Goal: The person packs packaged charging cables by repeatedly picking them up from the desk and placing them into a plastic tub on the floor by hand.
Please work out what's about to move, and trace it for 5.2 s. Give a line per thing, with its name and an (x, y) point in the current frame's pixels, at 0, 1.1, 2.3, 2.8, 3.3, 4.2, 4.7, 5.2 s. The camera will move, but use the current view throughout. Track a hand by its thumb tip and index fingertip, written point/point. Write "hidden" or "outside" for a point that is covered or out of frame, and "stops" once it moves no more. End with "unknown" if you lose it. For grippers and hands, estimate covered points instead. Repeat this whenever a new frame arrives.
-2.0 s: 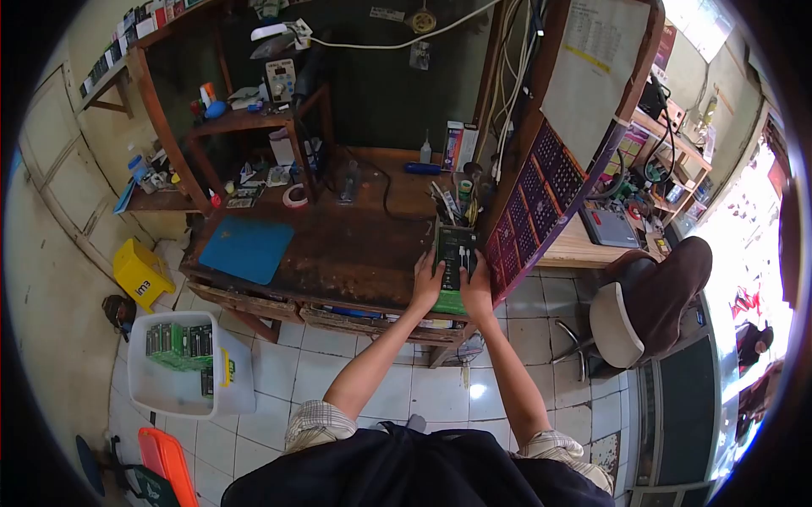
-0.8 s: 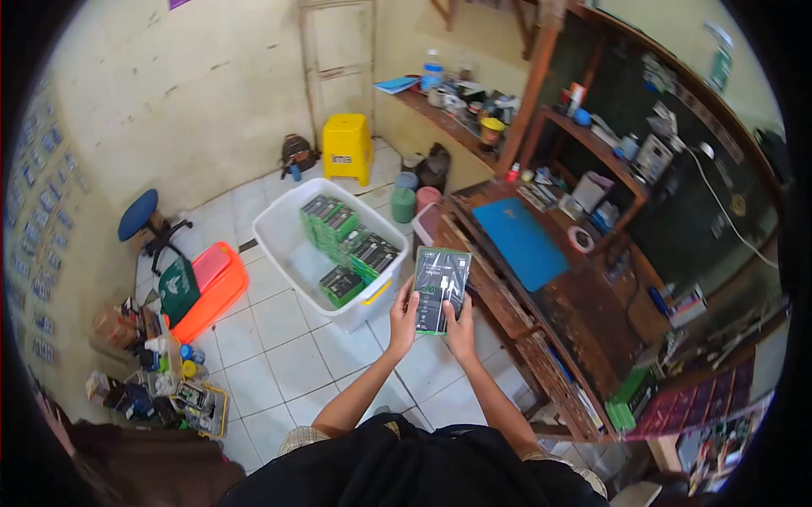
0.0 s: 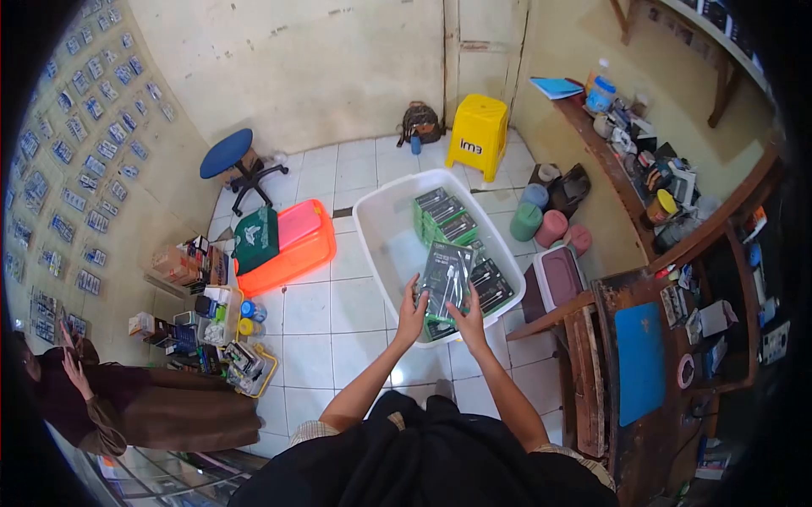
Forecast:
green and black cable pack: (445, 281) (428, 275) (432, 284) stops
left hand: (426, 293)/(416, 275) (410, 273)/(419, 261) (395, 257)/(398, 255) (353, 323)/(354, 322) (436, 409)/(437, 404) outside outside outside
right hand: (448, 305)/(469, 283) (419, 287)/(435, 286) (461, 339)/(470, 339) (383, 456)/(384, 459) (425, 499)/(426, 499) unknown

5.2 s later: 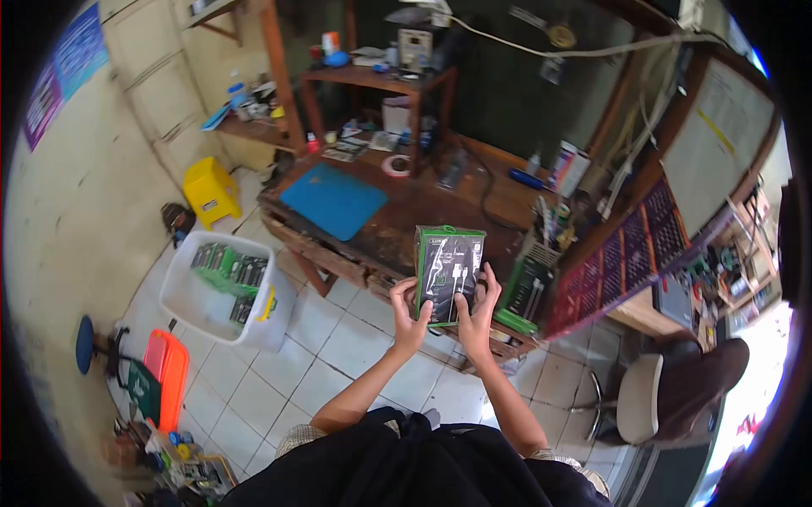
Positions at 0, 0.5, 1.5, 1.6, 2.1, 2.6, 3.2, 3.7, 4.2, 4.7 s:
green and black cable pack: (449, 275) (280, 285) (173, 277) (169, 275) (183, 277) (221, 305) (238, 307) stops
left hand: (433, 303)/(411, 277) (255, 310)/(254, 303) (160, 287)/(162, 288) (154, 283)/(153, 283) (168, 281)/(166, 273) (209, 311)/(210, 301) (230, 314)/(229, 301) (190, 303)/(191, 287) (195, 350)/(200, 344) (242, 365)/(248, 360)
right hand: (458, 296)/(487, 268) (266, 297)/(285, 261) (174, 275)/(179, 269) (169, 275)/(175, 267) (181, 283)/(189, 276) (220, 313)/(226, 305) (234, 316)/(241, 309) (220, 306)/(224, 296) (255, 423)/(264, 424) (308, 463)/(314, 464)

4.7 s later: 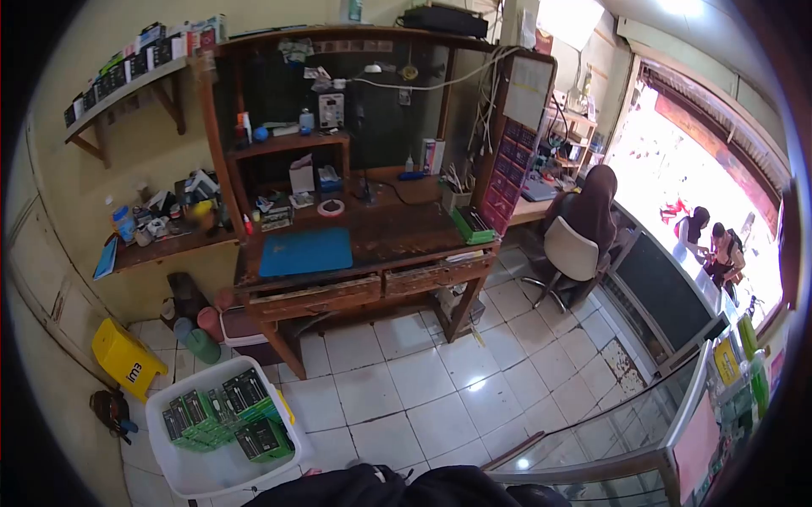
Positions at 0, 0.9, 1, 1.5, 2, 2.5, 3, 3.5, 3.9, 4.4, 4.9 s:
green and black cable pack: (473, 223) (473, 223) (473, 223) (472, 217) (468, 212) (402, 277) (293, 373) (212, 405) (193, 418) (233, 454) (244, 441)
left hand: (331, 459)/(329, 452) (459, 248)/(458, 241) (465, 238)/(458, 229) (472, 226)/(460, 220) (471, 224)/(454, 218) (412, 281)/(371, 281) (304, 385)/(265, 392) (213, 419)/(193, 417) (188, 432)/(177, 426) (226, 463)/(220, 456) (240, 452)/(233, 443)
right hand: (465, 463)/(466, 462) (490, 245)/(490, 238) (487, 232)/(489, 223) (484, 223)/(487, 212) (483, 218)/(485, 208) (412, 276)/(407, 268) (307, 365)/(301, 357) (218, 397)/(218, 390) (206, 419)/(208, 408) (242, 457)/(244, 448) (254, 445)/(253, 437)

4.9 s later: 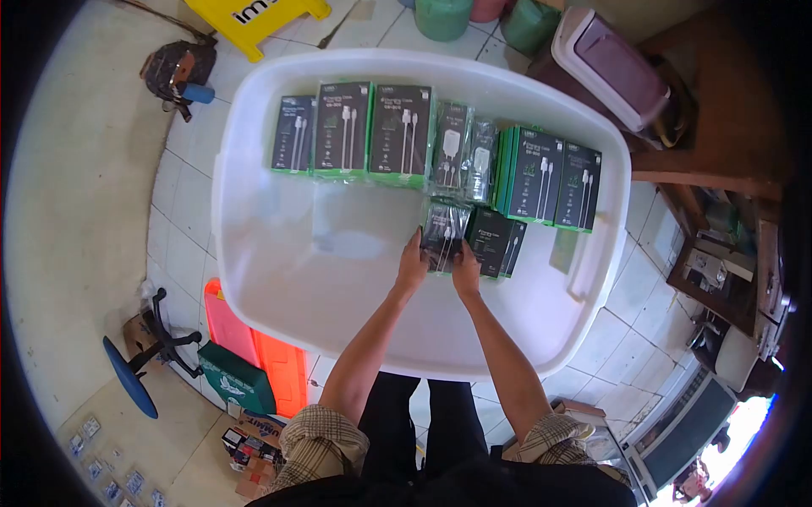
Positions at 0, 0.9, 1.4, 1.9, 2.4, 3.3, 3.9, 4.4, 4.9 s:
left hand: (421, 252)/(417, 226) (387, 382)/(378, 354) (461, 415)/(461, 399) (612, 383)/(614, 369) (735, 377)/(740, 373) unknown
right hand: (457, 255)/(465, 238) (574, 417)/(589, 400) (524, 466)/(521, 463) (605, 457)/(602, 451) (689, 406)/(689, 401) unknown

